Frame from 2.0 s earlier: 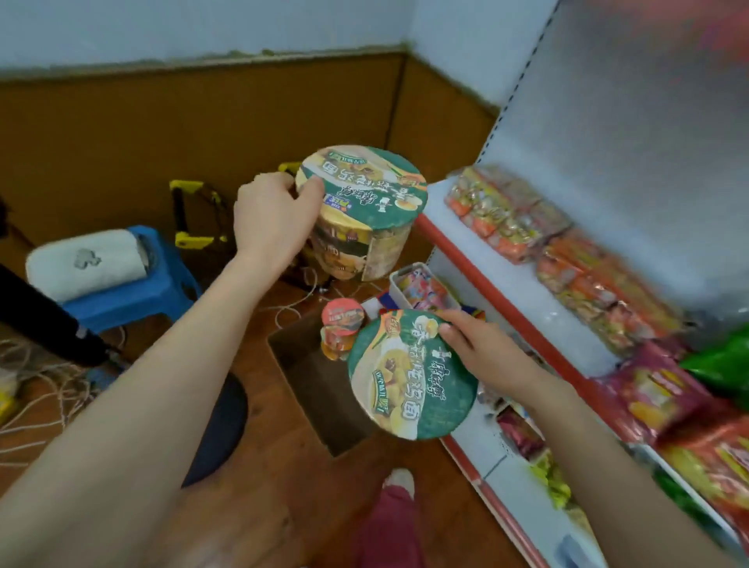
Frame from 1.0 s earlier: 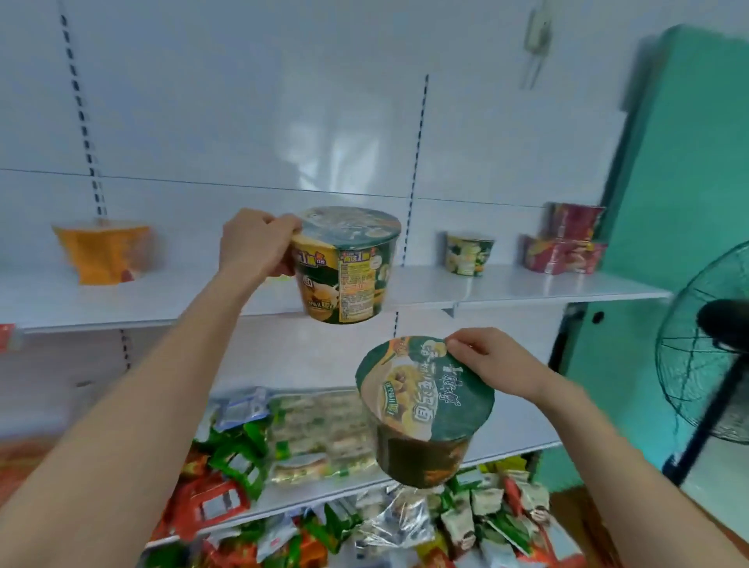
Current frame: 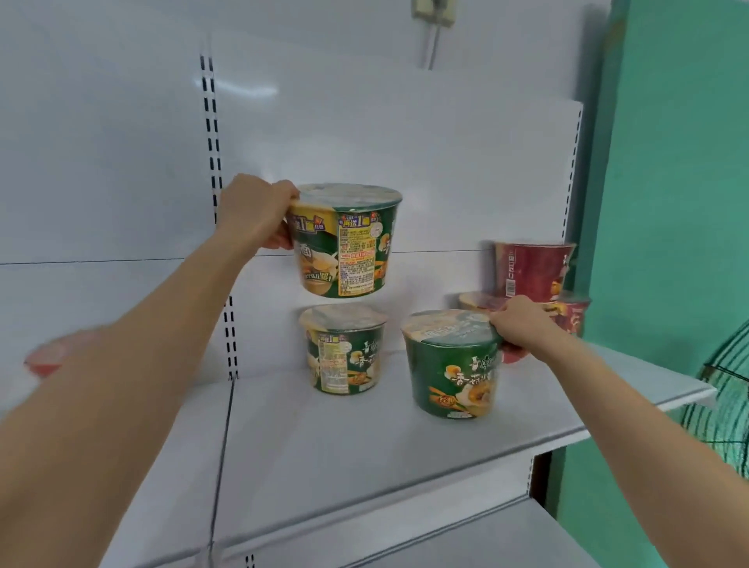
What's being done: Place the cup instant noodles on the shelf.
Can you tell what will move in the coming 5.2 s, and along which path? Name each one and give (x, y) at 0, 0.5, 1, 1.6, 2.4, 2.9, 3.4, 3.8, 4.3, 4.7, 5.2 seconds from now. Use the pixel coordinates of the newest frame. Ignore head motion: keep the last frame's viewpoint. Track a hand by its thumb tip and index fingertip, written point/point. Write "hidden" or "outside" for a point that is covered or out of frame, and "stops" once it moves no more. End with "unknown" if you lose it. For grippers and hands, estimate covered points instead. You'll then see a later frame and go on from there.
green and yellow noodle cup: (343, 240) (364, 262) (374, 272) (373, 280) stops
green noodle cup: (454, 364) (429, 345) (415, 339) (401, 342) stops
left hand: (294, 192)/(295, 218) (323, 220)/(324, 240) (339, 233)/(339, 250) (338, 243)/(337, 262) (352, 285)/(329, 297) (64, 535)/(27, 538) unknown
right hand: (501, 321)/(497, 336) (466, 313)/(460, 319) (443, 302)/(440, 314) (425, 301)/(422, 310) (433, 274)/(427, 286) (99, 354)/(100, 367) unknown

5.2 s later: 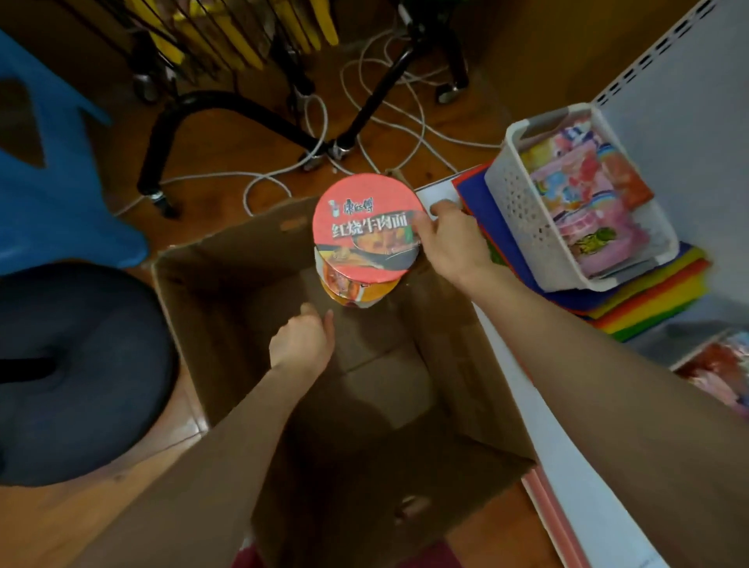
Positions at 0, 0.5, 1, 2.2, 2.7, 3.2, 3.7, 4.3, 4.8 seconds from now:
red noodle cup: (367, 231) (389, 251) (418, 361) hidden hidden hidden hidden hidden hidden
orange noodle cup: (355, 289) (325, 258) (335, 259) hidden hidden hidden hidden hidden hidden
left hand: (328, 307)/(311, 315) (328, 271)/(315, 277) (298, 254)/(285, 264) unknown
right hand: (418, 206)/(429, 210) (441, 213)/(445, 235) (462, 307)/(466, 318) unknown

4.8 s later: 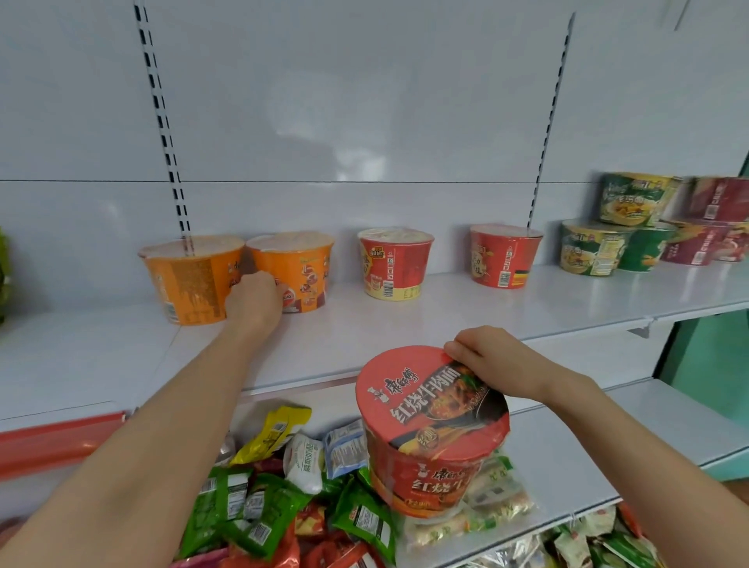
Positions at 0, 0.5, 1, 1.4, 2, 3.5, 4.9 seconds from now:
red noodle cup: (432, 430) (433, 425) (634, 427) outside (656, 265) (561, 251) hidden
left hand: (279, 280)/(267, 293) (283, 283)/(274, 299) (550, 331)/(527, 317) (705, 325)/(684, 315) (613, 303)/(578, 308) (659, 310)/(571, 309) unknown
right hand: (440, 340)/(468, 364) (445, 335)/(474, 362) (664, 343)/(704, 380) outside (698, 223)/(712, 238) (567, 244)/(556, 237) unknown

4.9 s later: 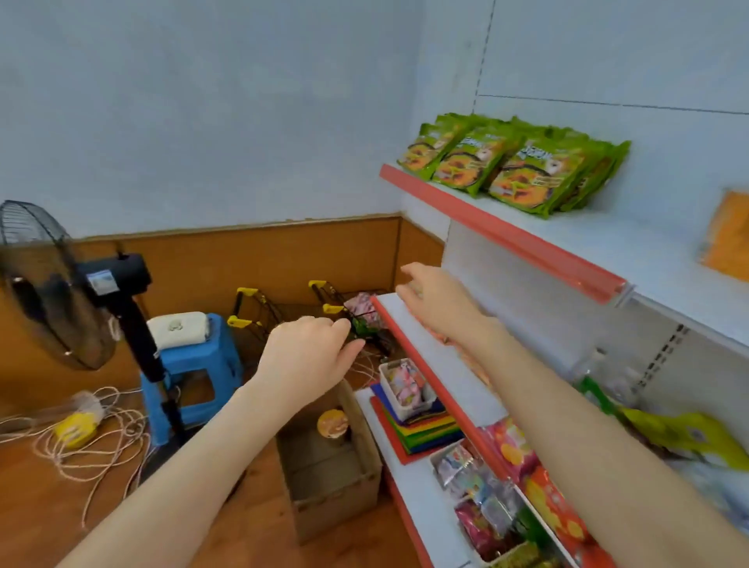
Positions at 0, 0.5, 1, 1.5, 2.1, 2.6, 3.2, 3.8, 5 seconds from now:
orange noodle cup: (332, 425) (332, 425) (332, 425) (332, 425) (332, 425) (325, 401) (333, 313) (417, 285) outside
left hand: (371, 329)/(355, 320) (286, 339)/(274, 338) (295, 345)/(288, 351) (309, 407)/(304, 409) (322, 424)/(316, 425) (313, 400)/(306, 404) (311, 351)/(304, 345) (358, 345)/(368, 333) outside
right hand: (399, 283)/(401, 264) (329, 302)/(331, 295) (334, 336)/(337, 333) (336, 417)/(340, 417) (338, 427)/(345, 431) (335, 401)/(339, 407) (349, 305)/(353, 316) (458, 269)/(460, 306) outside

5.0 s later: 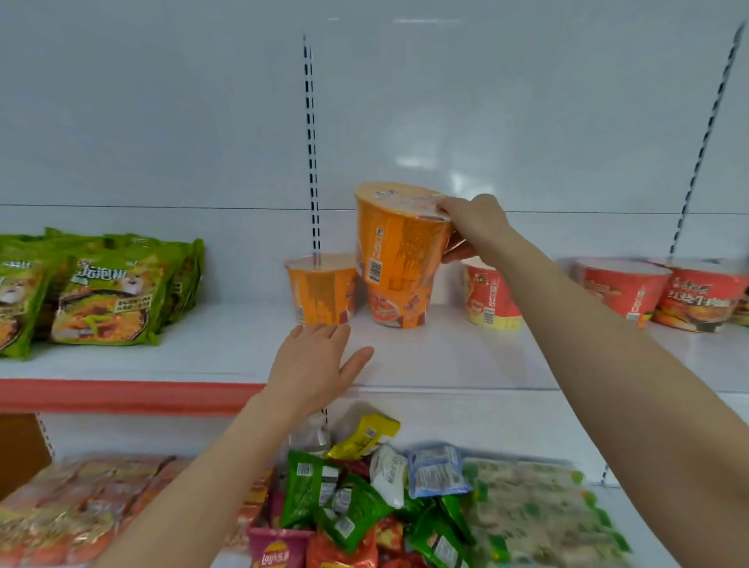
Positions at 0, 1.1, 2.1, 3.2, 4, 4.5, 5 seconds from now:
orange noodle cup: (401, 239) (360, 235) (335, 234) stops
green noodle packet: (14, 307) (14, 307) (14, 307) (14, 307) (14, 307) (29, 300) (16, 296)
left hand: (371, 348)/(348, 330) (373, 345)/(356, 340) outside outside outside outside outside
right hand: (437, 209)/(437, 230) (395, 188)/(394, 216) outside outside outside outside outside

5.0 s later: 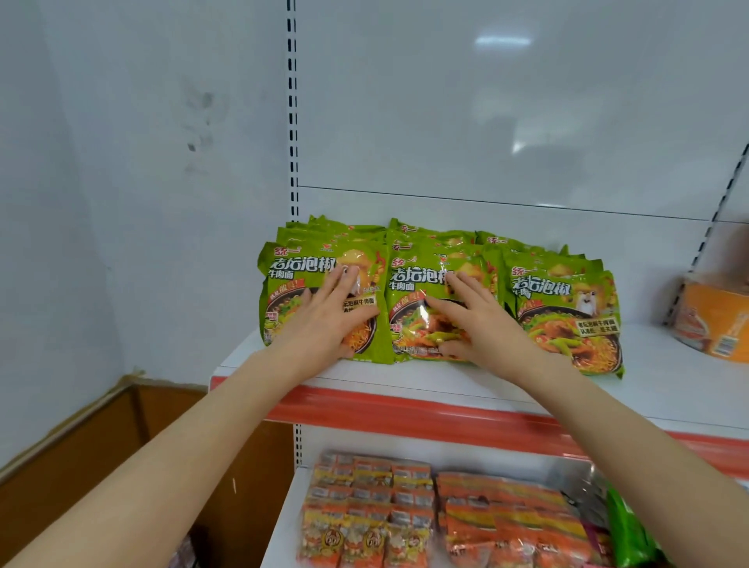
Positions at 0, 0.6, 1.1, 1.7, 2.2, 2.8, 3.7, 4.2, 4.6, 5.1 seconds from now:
green noodle packet: (566, 321) (560, 316) (549, 306) stops
left hand: (355, 347)/(378, 299) (433, 348)/(451, 310) (505, 346)/(529, 302) (500, 351)/(520, 300) (463, 356)/(486, 296) (461, 333)/(480, 306) (366, 333)/(379, 284) (335, 333)/(351, 282) (341, 334)/(353, 285) (329, 324)/(323, 276)
right hand: (434, 341)/(422, 287) (542, 358)/(532, 293) (557, 315)/(568, 267) (555, 304)/(574, 266) (541, 342)/(549, 269) (524, 340)/(510, 296) (429, 342)/(407, 298) (432, 352)/(413, 310) (427, 342)/(409, 303) (421, 329)/(410, 300)

